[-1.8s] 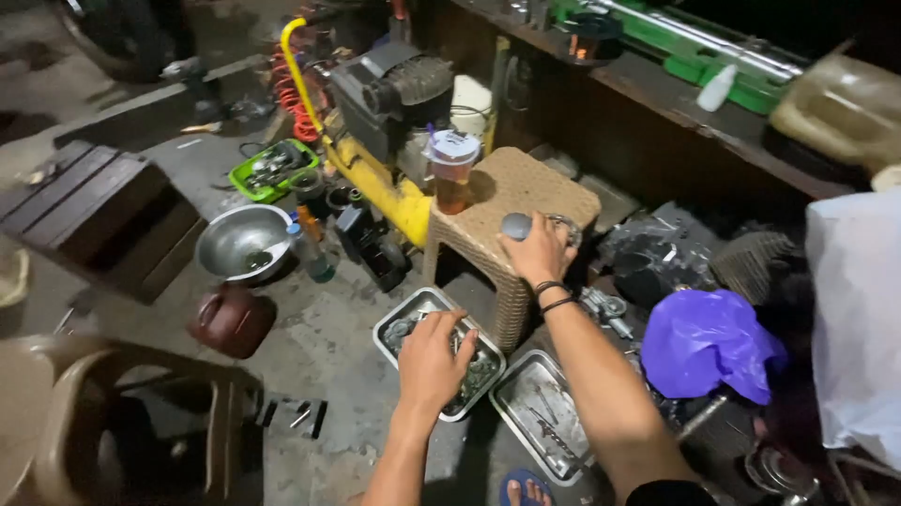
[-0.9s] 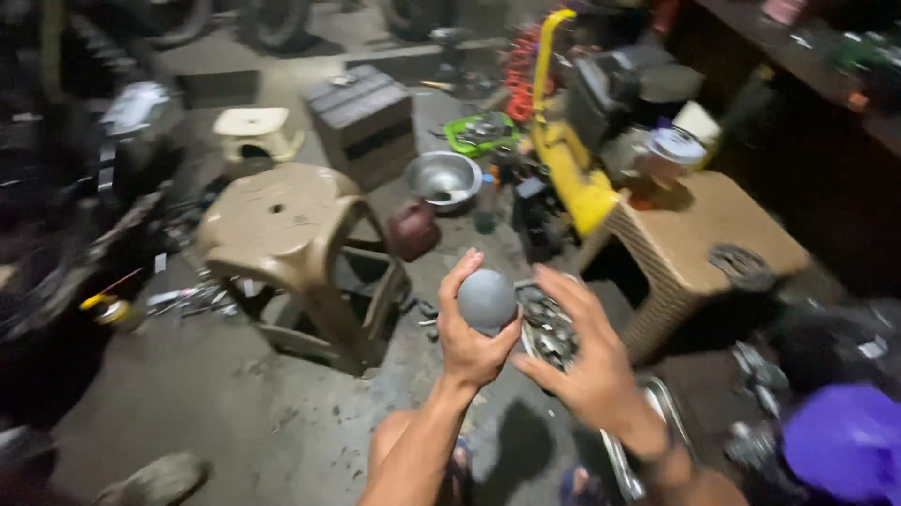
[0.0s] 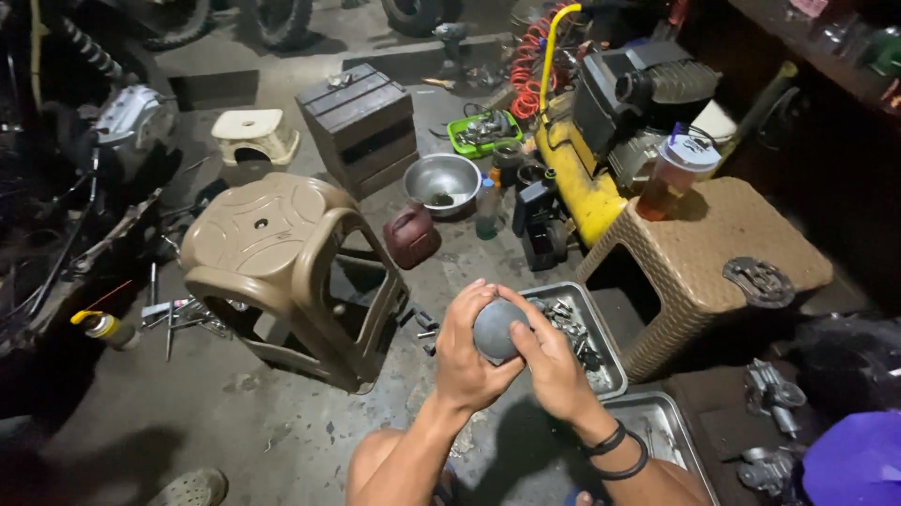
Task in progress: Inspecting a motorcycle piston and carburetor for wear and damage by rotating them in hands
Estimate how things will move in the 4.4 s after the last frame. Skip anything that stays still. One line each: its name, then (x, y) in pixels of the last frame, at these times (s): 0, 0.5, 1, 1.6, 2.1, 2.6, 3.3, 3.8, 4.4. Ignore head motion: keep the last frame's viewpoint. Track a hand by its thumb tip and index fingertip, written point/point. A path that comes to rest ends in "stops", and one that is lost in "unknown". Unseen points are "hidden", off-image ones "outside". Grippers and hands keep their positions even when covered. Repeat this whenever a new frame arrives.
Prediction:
gray metal piston: (498, 329) (491, 323) (523, 359) (544, 334) (614, 320) (612, 318) (618, 326) (614, 328) (607, 337)
left hand: (525, 341)/(491, 296) (524, 345)/(483, 290) (553, 404)/(522, 318) (573, 354)/(538, 302) (649, 343)/(611, 291) (635, 338)/(607, 289) (636, 350)/(621, 296) (633, 350)/(620, 298) (624, 368)/(618, 307)
right hand: (514, 323)/(498, 288) (544, 333)/(545, 294) (517, 398)/(534, 334) (533, 372)/(546, 324) (635, 351)/(645, 332) (620, 355)/(630, 336) (622, 356)/(629, 352) (619, 359)/(628, 351) (613, 371)/(629, 347)

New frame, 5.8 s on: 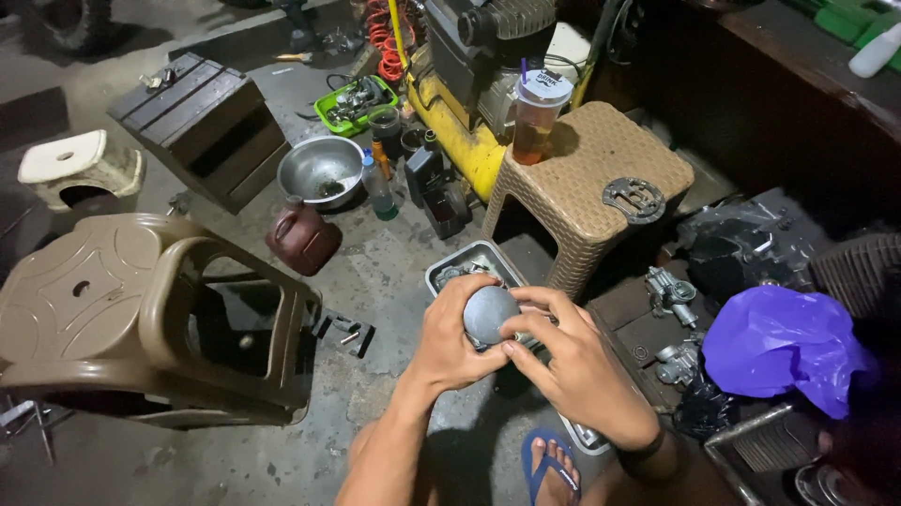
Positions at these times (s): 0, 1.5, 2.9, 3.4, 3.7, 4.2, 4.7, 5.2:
gray metal piston: (490, 315) (412, 344) (421, 341) (408, 342) (382, 358) (299, 427) outside outside
left hand: (514, 337)/(495, 283) (442, 357)/(396, 313) (390, 317)/(402, 290) (426, 332)/(399, 290) (366, 336)/(374, 307) (261, 419)/(282, 363) outside outside
right hand: (508, 349)/(506, 334) (424, 351)/(409, 294) (433, 311)/(419, 294) (423, 316)/(414, 297) (399, 342)/(387, 320) (306, 372)/(297, 373) outside outside

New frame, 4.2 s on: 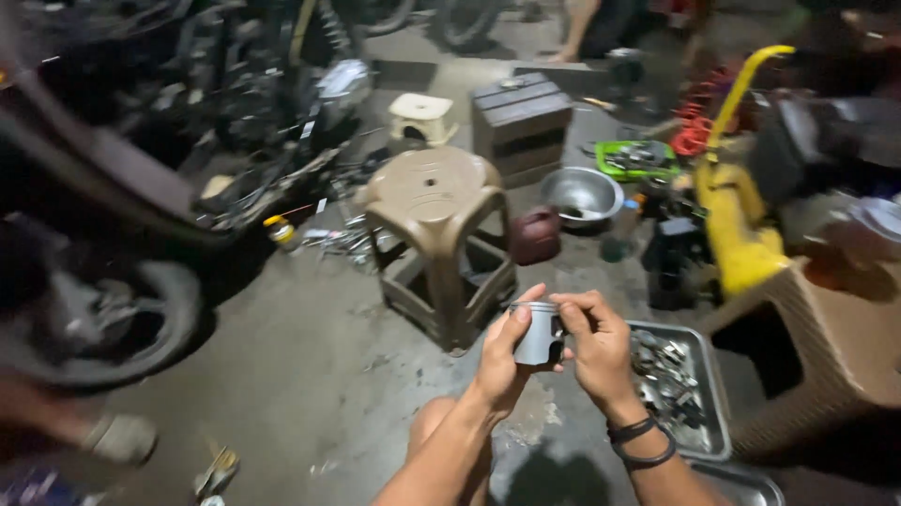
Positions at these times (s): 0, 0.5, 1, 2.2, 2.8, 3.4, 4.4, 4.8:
gray metal piston: (535, 333) (380, 348) (206, 427) (277, 370) (619, 315) (609, 308) (581, 292) (599, 310)
left hand: (526, 308)/(542, 290) (351, 339)/(372, 302) (150, 447)/(177, 383) (232, 372)/(259, 327) (600, 284)/(640, 288) (622, 325)/(617, 286) (585, 316)/(580, 269) (600, 324)/(593, 286)
right hand: (567, 301)/(557, 299) (430, 312)/(419, 285) (338, 321)/(319, 299) (401, 296)/(389, 282) (650, 322)/(651, 300) (644, 315)/(640, 311) (594, 325)/(602, 293) (595, 324)/(603, 284)

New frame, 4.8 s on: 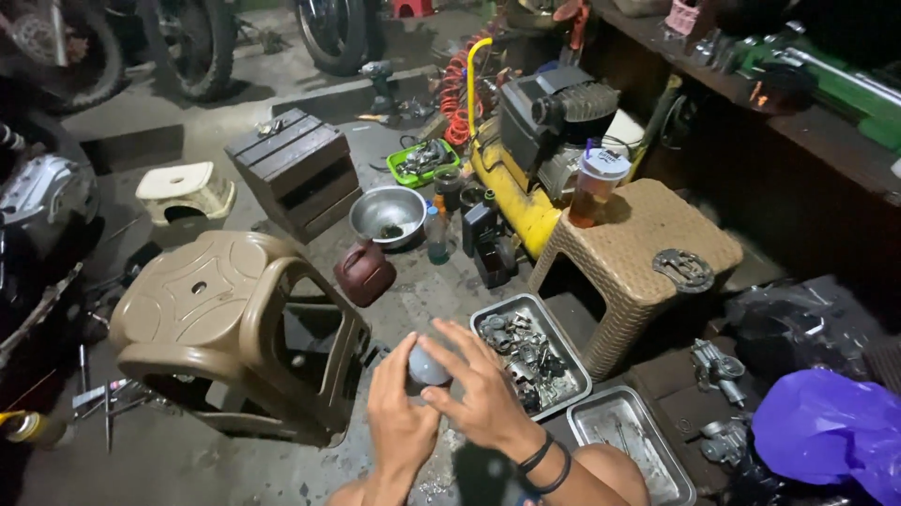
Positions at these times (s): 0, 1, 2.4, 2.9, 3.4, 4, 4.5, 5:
gray metal piston: (428, 365) (403, 375) (364, 421) (393, 407) (406, 409) (355, 401) (399, 416) (401, 406)
left hand: (436, 378)/(415, 339) (419, 388)/(391, 346) (384, 433)/(344, 389) (391, 418)/(377, 378) (398, 430)/(383, 392) (392, 412)/(325, 387) (420, 422)/(379, 396) (418, 425)/(383, 386)
right hand: (427, 390)/(420, 337) (419, 400)/(402, 379) (377, 455)/(364, 408) (390, 429)/(379, 391) (397, 439)/(398, 369) (421, 395)/(425, 382) (419, 420)/(427, 399) (414, 435)/(423, 412)

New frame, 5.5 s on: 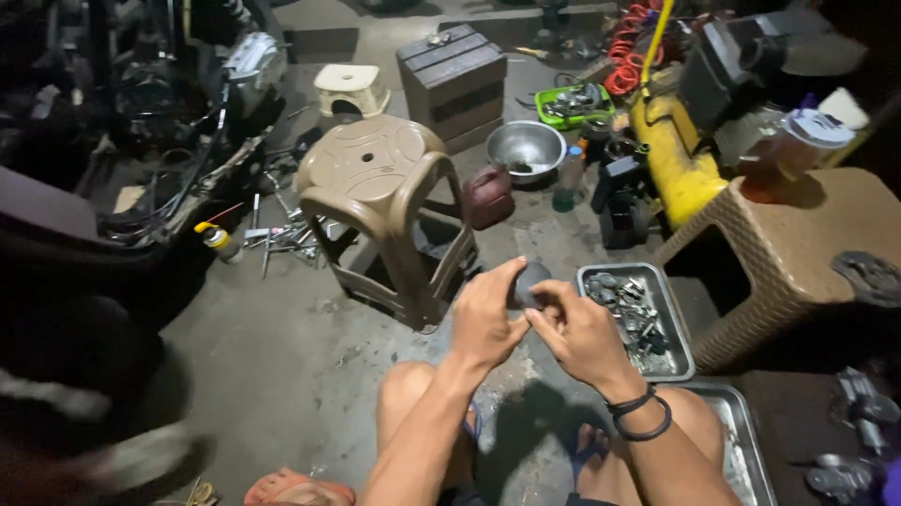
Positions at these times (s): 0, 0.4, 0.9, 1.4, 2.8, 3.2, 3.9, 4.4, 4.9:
left hand: (534, 307)/(524, 263) (526, 311)/(523, 265) (528, 309)/(523, 264) (525, 308)/(520, 264) (522, 304)/(524, 267) (525, 307)/(526, 269) (551, 321)/(524, 283) (554, 323)/(547, 294) (553, 322)/(526, 297)
right hand: (531, 315)/(537, 295) (532, 317)/(537, 296) (531, 314)/(535, 293) (528, 311)/(531, 298) (525, 306)/(533, 294) (527, 307)/(534, 301) (557, 293)/(543, 275) (554, 295)/(536, 278) (560, 294)/(537, 285)

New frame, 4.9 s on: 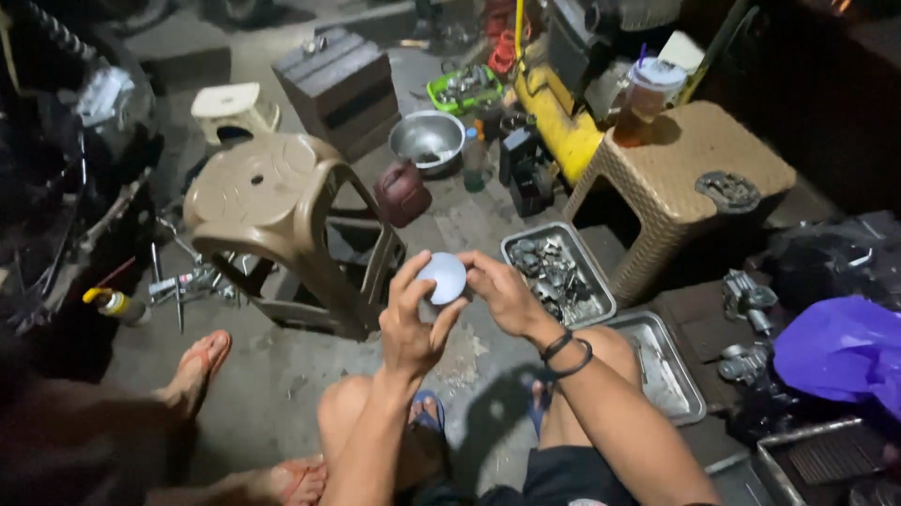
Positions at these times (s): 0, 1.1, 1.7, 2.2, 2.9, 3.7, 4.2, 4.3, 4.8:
left hand: (463, 300)/(431, 283) (456, 301)/(424, 282) (460, 295)/(424, 276) (459, 292)/(427, 275) (456, 291)/(433, 267) (452, 288)/(420, 270) (459, 290)/(423, 281) (466, 295)/(429, 289) (456, 280)/(423, 247)
right hand: (464, 272)/(446, 269) (462, 276)/(444, 271) (464, 271)/(449, 266) (464, 274)/(451, 267) (458, 273)/(447, 266) (455, 281)/(448, 271) (465, 267)/(448, 263) (468, 265)/(445, 264) (459, 284)/(445, 244)

